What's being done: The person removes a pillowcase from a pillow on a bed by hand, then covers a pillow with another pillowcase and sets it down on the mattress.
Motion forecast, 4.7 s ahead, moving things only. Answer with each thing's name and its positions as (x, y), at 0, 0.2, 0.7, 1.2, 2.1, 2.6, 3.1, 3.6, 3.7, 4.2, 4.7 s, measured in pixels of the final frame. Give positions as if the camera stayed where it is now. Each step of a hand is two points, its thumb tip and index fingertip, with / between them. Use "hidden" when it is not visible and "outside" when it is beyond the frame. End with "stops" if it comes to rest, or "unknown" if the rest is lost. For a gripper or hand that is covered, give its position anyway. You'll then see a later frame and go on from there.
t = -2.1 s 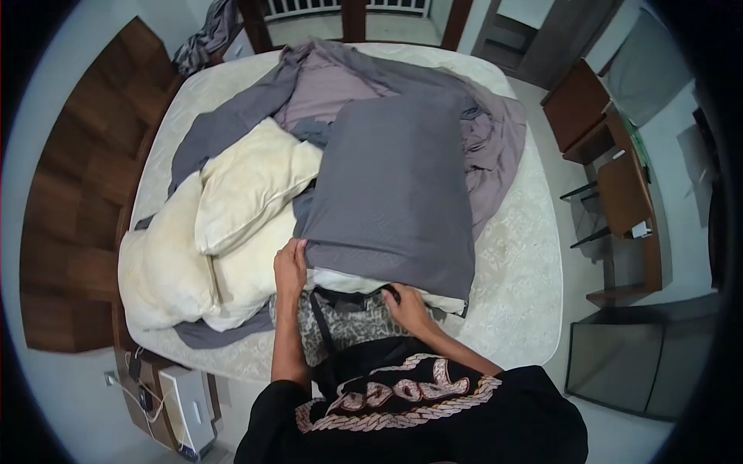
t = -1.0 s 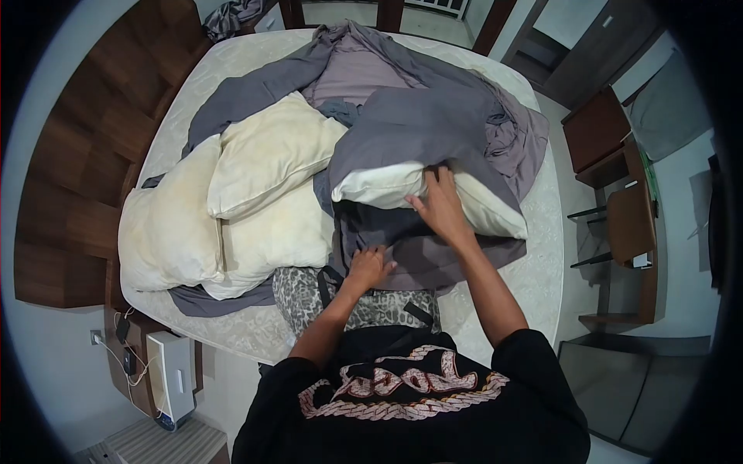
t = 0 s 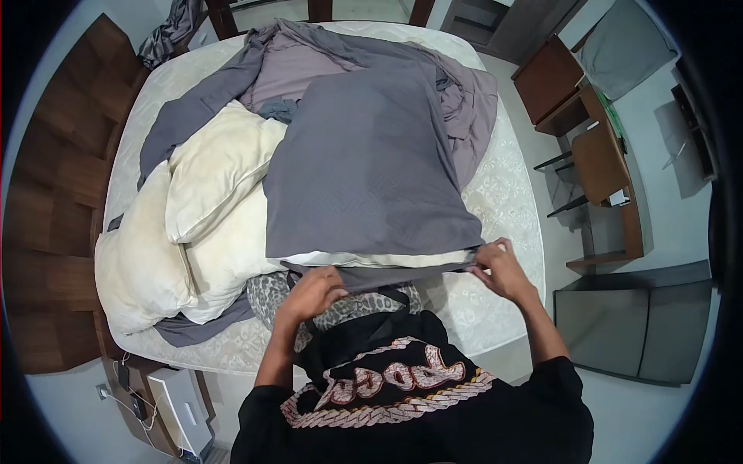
left hand: (344, 295)/(341, 287) (320, 290)/(314, 283) (267, 267)/(262, 264) (259, 241)/(254, 245) (304, 257)/(306, 248) (276, 259)/(257, 238) (238, 266)/(237, 257) (301, 246)/(288, 250) (301, 235)/(287, 238) (282, 216)/(277, 209) (279, 266)/(277, 255)
right hand: (471, 271)/(477, 267) (468, 243)/(473, 242) (452, 239)/(452, 238) (463, 223)/(472, 212) (459, 265)/(458, 258) (425, 275)/(429, 268) (324, 291)/(322, 277) (321, 254)/(319, 240) (325, 249)/(323, 230) (325, 232)/(324, 201) (379, 249)/(377, 227)

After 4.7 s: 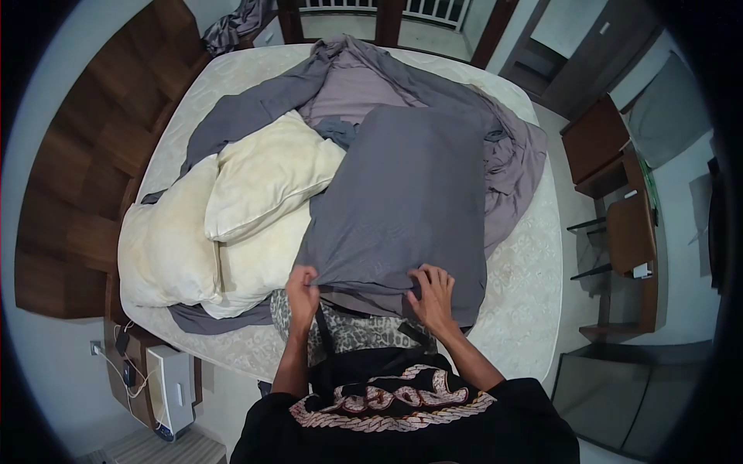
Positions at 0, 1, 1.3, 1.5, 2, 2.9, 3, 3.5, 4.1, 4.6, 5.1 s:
pillow in gray pillowcase: (401, 209) (414, 204) (479, 194) (531, 201) (508, 221) stops
cream pillow: (269, 174) (269, 174) (269, 174) (269, 174) (269, 174) (266, 136) (269, 149) (281, 164) (291, 250) (258, 237) (275, 259)
left hand: (312, 288)/(313, 277) (363, 250)/(357, 251) (433, 245)/(426, 231) (493, 257)/(469, 243) (443, 315)/(448, 306) (235, 124)/(228, 123) (239, 139)/(231, 135) (253, 170)/(243, 163) (291, 356)/(281, 336) (319, 371)/(321, 352) (232, 307)/(237, 297)
right hand: (411, 292)/(414, 272) (481, 238)/(477, 239) (563, 224)/(568, 216) (597, 252)/(606, 251) (508, 286)/(532, 289) (327, 215)/(339, 195) (326, 219)/(339, 202) (326, 221)/(339, 205) (365, 208)/(362, 199) (292, 334)/(276, 316) (307, 310)/(291, 292)

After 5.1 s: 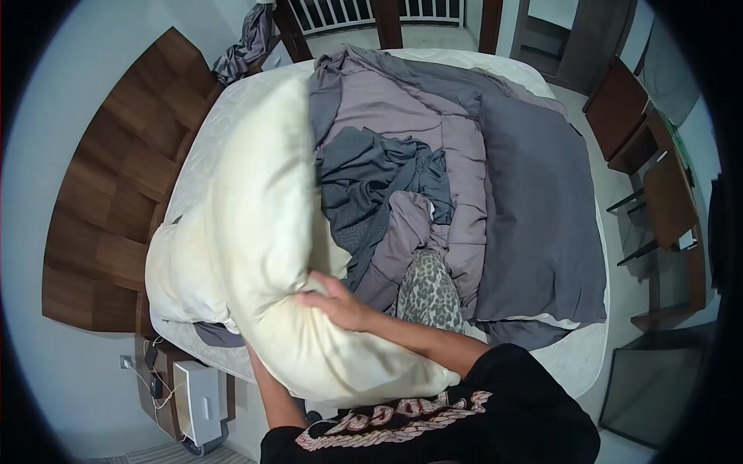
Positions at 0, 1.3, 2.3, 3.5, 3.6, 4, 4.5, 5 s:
cream pillow: (279, 255) (325, 288) (300, 322) stops
blue-gray patterned pillowcase: (371, 186) (356, 162) (331, 21) (264, 223) (261, 221) (243, 218) (247, 226) (266, 185)
left hand: (245, 313)/(251, 303) (313, 222)/(305, 215) (376, 165)/(366, 157) (237, 262)/(230, 261) (230, 258)/(230, 264) (202, 246)/(197, 244) (200, 282)/(189, 273) (172, 214)/(169, 193)
right hand: (299, 297)/(285, 280) (368, 171)/(370, 161) unknown

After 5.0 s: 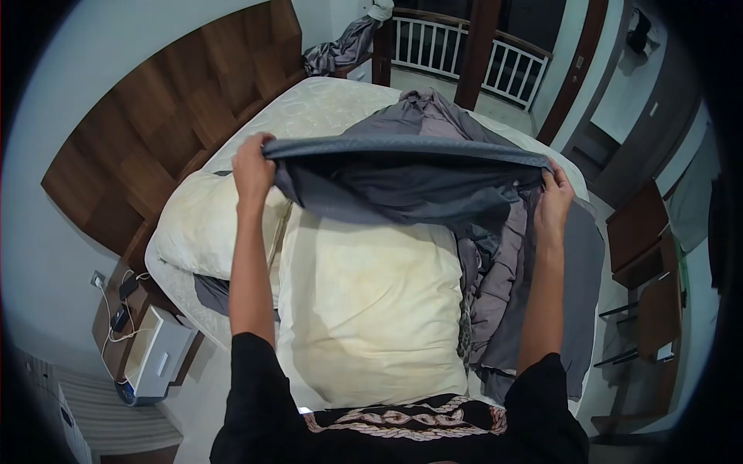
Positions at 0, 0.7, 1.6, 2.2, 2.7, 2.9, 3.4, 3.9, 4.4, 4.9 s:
blue-gray patterned pillowcase: (401, 180) (386, 214) (376, 208) (389, 197) (388, 204) (386, 212) (371, 234) (368, 233) (375, 231) (408, 95)
left hand: (263, 160)/(271, 140) (259, 210)/(260, 203) (330, 254)/(334, 230) (275, 210)/(275, 196) (267, 188)/(279, 198) (249, 212)/(259, 223) (282, 255)/(280, 246) (287, 227)/(283, 229) (307, 252)/(295, 237) (310, 82)/(306, 68)
right hand: (541, 167)/(541, 155) (529, 186)/(527, 177) (413, 250)/(412, 236) (499, 171)/(499, 167) (509, 170)/(502, 176) (485, 188)/(483, 193) (437, 273)/(430, 247) (444, 260)/(443, 256) (454, 224)/(458, 189) (502, 86)/(501, 81)

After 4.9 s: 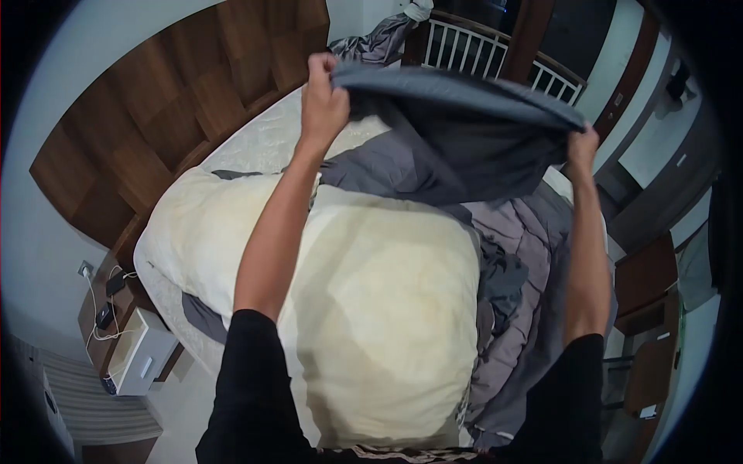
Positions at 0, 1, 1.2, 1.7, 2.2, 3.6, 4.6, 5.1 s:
cream pillow: (383, 313) (383, 313) (383, 313) (383, 313) (383, 313) (386, 301) (384, 329) (384, 329)
blue-gray patterned pillowcase: (459, 128) (402, 167) (388, 175) (397, 172) (393, 184) (412, 198) (419, 214) (400, 230)
left hand: (334, 91)/(331, 70) (361, 183)/(360, 167) (321, 190)/(323, 181) (377, 180)/(373, 158) (312, 206)/(316, 204) (459, 239)/(453, 237) (326, 212)/(322, 199) (288, 260)/(289, 270)
right hand: (564, 133)/(562, 125) (419, 145)/(413, 142) (450, 182)/(446, 172) (405, 156)/(404, 150) (466, 199)/(463, 188) (480, 222)/(477, 215) (477, 284)/(478, 261) (471, 299)/(472, 290)

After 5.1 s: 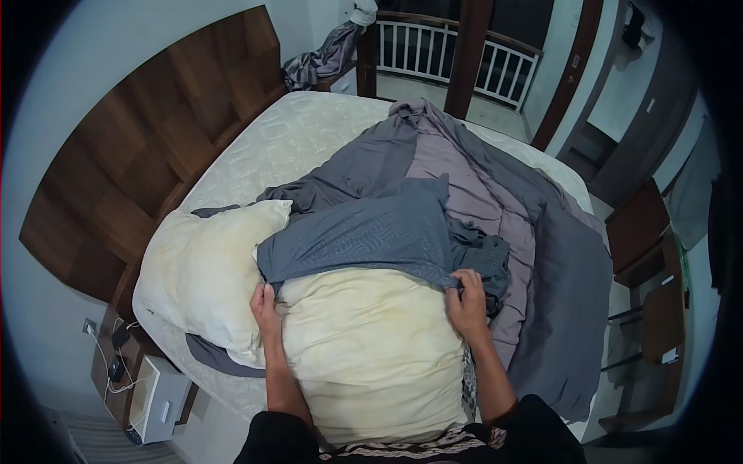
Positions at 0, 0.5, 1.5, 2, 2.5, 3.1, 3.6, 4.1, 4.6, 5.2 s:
cream pillow: (371, 339) (374, 347) (381, 360) (386, 373) (387, 368) (383, 370) (381, 359) stops
blue-gray patterned pillowcase: (369, 238) (370, 247) (396, 246) (405, 281) (406, 270) (392, 265) (369, 252) (371, 263) (357, 278) (373, 261)
left hand: (272, 284)/(275, 293) (293, 318)/(289, 307) (342, 270)/(333, 274) (337, 289)/(335, 284) (327, 220)/(326, 214) (317, 315)/(314, 309) (301, 291)/(303, 287) (317, 324)/(304, 302) (307, 380)/(314, 368) (308, 316)/(306, 293)
right hand: (452, 290)/(451, 281) (459, 315)/(460, 313) (377, 302)/(385, 304) (396, 336)/(406, 334) (401, 333)/(407, 326) (363, 318)/(369, 317) (333, 352)/(331, 326) (346, 355)/(336, 334) (453, 296)/(445, 273) (441, 319)/(439, 302)

